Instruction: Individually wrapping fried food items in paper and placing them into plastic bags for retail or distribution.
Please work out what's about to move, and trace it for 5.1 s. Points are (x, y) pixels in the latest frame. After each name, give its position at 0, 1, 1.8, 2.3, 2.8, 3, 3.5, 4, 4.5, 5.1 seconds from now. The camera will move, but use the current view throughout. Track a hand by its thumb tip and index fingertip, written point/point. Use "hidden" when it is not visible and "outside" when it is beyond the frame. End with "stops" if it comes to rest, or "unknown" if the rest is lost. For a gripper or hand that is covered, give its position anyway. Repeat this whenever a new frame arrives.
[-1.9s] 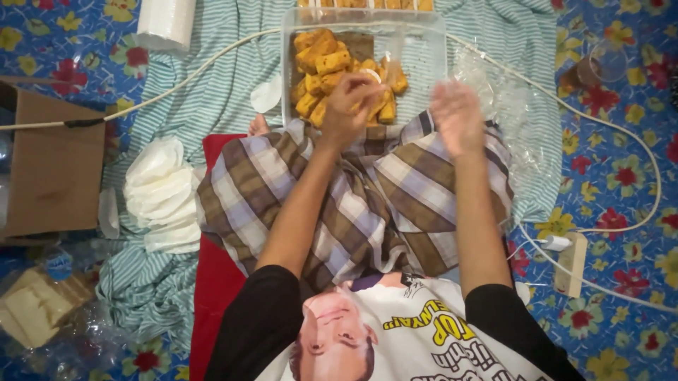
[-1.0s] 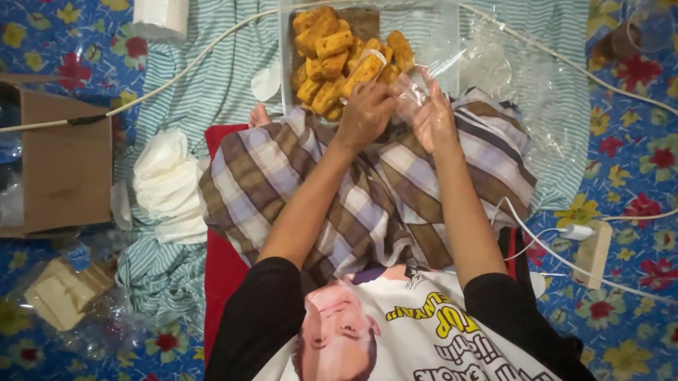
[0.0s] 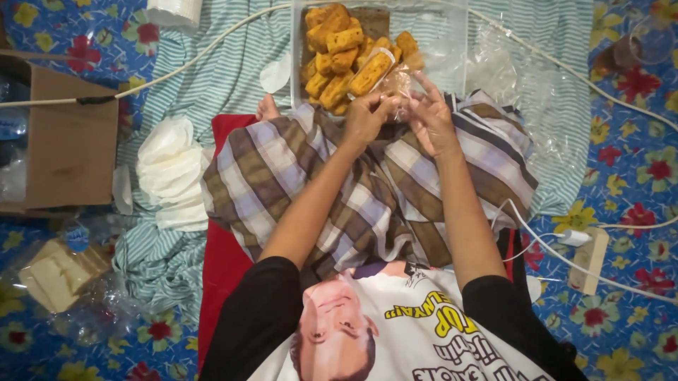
small clear plastic bag: (400, 87) (397, 91) (406, 84) (402, 81) (401, 80) (401, 83) (409, 84) (415, 88) (421, 92) (395, 97)
left hand: (398, 99)/(394, 108) (397, 96)/(397, 103) (401, 113)/(386, 114) (403, 101)/(399, 97) (399, 96)/(401, 111) (403, 97)/(407, 95) (393, 104)/(402, 106) (386, 100)/(395, 88) (387, 103)/(396, 86) (364, 77)/(366, 77)
right hand: (412, 102)/(420, 73) (406, 99)/(400, 107) (387, 112)/(414, 91) (410, 101)/(417, 91) (407, 100)/(419, 90) (408, 102)/(418, 91) (404, 102)/(415, 93) (461, 77)/(447, 74) (455, 87)/(472, 76) (436, 96)/(450, 76)

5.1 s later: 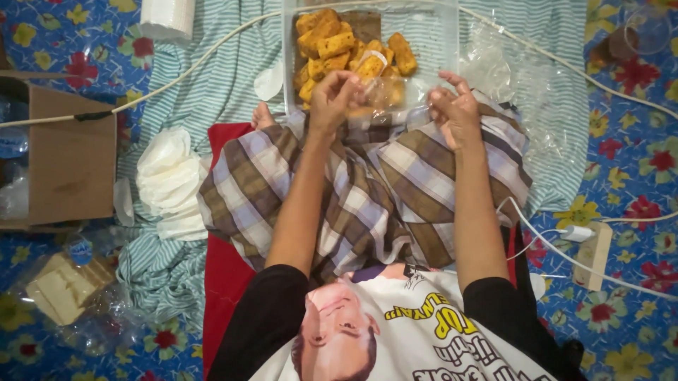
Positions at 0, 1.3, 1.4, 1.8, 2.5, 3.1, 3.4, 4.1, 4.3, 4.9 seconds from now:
small clear plastic bag: (390, 96) (375, 146) (375, 146) (376, 143) (379, 135) (398, 107) (400, 105) (412, 83) (407, 86) (404, 99)
left hand: (357, 78)/(359, 78) (380, 106)/(379, 108) (378, 105)/(378, 108) (380, 99)/(375, 110) (373, 88)/(371, 101) (388, 115)/(376, 85) (388, 106)/(378, 89) (385, 101)/(382, 97) (386, 102)/(387, 95) (391, 107)/(393, 96)
right hand: (431, 94)/(445, 73) (398, 123)/(405, 96) (399, 122)/(405, 96) (401, 118)/(409, 94) (391, 126)/(393, 123) (433, 98)/(433, 94) (434, 97)/(433, 95) (425, 95)/(431, 89) (422, 97)/(426, 91) (417, 99)/(407, 84)

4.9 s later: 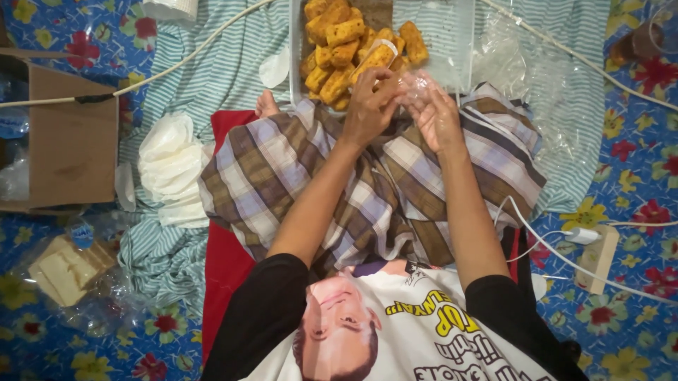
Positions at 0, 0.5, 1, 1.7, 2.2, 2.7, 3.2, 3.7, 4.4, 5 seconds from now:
small clear plastic bag: (416, 87) (401, 77) (399, 75) (401, 80) (411, 70) (404, 75) (405, 84) (429, 89) (428, 94) (431, 86)
left hand: (402, 95)/(405, 83) (391, 94)/(382, 82) (388, 93)/(381, 83) (396, 96)/(392, 78) (395, 89)/(403, 96) (392, 96)/(402, 90) (388, 85)/(396, 61) (400, 105)/(410, 77) (410, 118)/(416, 112) (370, 75)/(367, 59)
right hand: (430, 88)/(420, 71) (393, 107)/(405, 86) (396, 103)/(401, 103) (405, 95)/(410, 95) (413, 93)/(419, 85) (407, 95)/(407, 72) (422, 96)/(411, 104) (474, 69)/(456, 58) (467, 69)/(433, 66) (472, 64)/(440, 63)

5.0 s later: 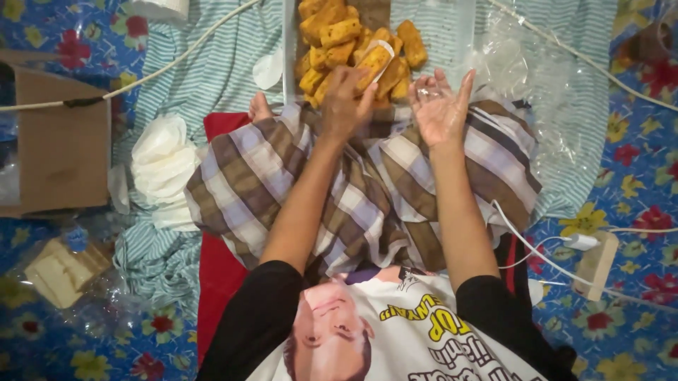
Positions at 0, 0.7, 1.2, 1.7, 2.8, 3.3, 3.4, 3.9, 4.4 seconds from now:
small clear plastic bag: (432, 97) (429, 98) (424, 105) (424, 106) (426, 104) (425, 94) (424, 91) (416, 91) (423, 82)
fried snack in white paper liner: (371, 65) (372, 62) (368, 63) (368, 65) (401, 117) (417, 98) (417, 95) (414, 92) (422, 83)
left hand: (371, 86)/(367, 71) (370, 79)/(358, 67) (361, 82)/(352, 68) (363, 82)/(354, 67) (394, 137)/(389, 117) (409, 119)/(405, 99) (411, 114)/(407, 94) (402, 124)/(397, 91) (404, 113)/(396, 87)
right hand: (474, 76)/(441, 74) (471, 82)/(439, 78) (467, 83)/(432, 77) (469, 84)/(430, 77) (473, 76)/(429, 69) (442, 78)/(414, 67) (432, 80)/(411, 68) (434, 72)/(419, 62) (434, 67)/(417, 52)

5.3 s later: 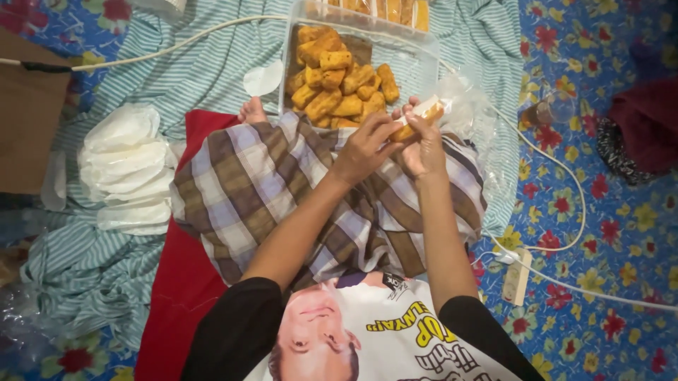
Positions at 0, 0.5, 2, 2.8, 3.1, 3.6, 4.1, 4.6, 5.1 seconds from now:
small clear plastic bag: (420, 120) (422, 111) (415, 110) (412, 106) (418, 105) (398, 117) (379, 139) (371, 128) (370, 127)
fried snack in white paper liner: (417, 121) (421, 112) (416, 107) (415, 101) (420, 102) (398, 112) (376, 137) (369, 125) (367, 125)
left hand: (406, 140)/(404, 123) (410, 141)/(403, 121) (401, 130)/(391, 113) (396, 119)/(378, 129) (401, 129)/(390, 130) (390, 98)/(381, 98) (375, 113)/(375, 108) (359, 101)/(354, 104) (354, 96)/(347, 103)
right hand: (407, 116)/(414, 99) (438, 108)/(417, 92) (409, 110)/(405, 100) (393, 121)/(395, 113) (411, 112)/(407, 107) (395, 126)/(394, 131) (385, 155)/(373, 149) (391, 139)/(381, 119) (391, 130)/(388, 132)

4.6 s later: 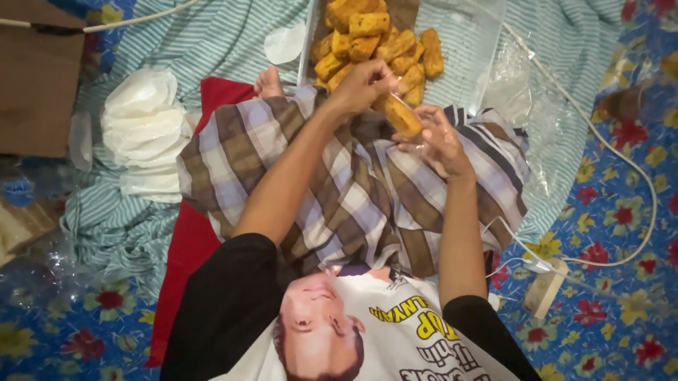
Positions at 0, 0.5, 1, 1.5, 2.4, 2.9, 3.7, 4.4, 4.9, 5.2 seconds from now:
small clear plastic bag: (404, 119) (402, 116) (403, 120) (404, 118) (412, 109) (409, 111) (403, 96) (402, 123) (400, 131) (405, 123)
fried snack in white paper liner: (402, 115) (400, 114) (399, 118) (400, 114) (408, 104) (405, 105) (398, 88) (402, 120) (400, 127) (406, 118)
left hand: (395, 85)/(388, 87) (389, 79)/(379, 86) (388, 90)/(375, 87) (381, 93)/(387, 86) (403, 116)/(411, 78) (402, 112)/(404, 83) (384, 93)/(390, 65) (398, 112)/(403, 91) (403, 101)/(403, 93) (390, 80)/(389, 77)
right hand: (424, 136)/(417, 109) (427, 123)/(424, 124) (424, 131)/(428, 137) (432, 126)/(433, 130) (438, 114)/(434, 117) (441, 116)/(436, 124) (453, 118)/(442, 123) (405, 138)/(389, 126) (404, 132)/(389, 124) (409, 127)/(393, 117)

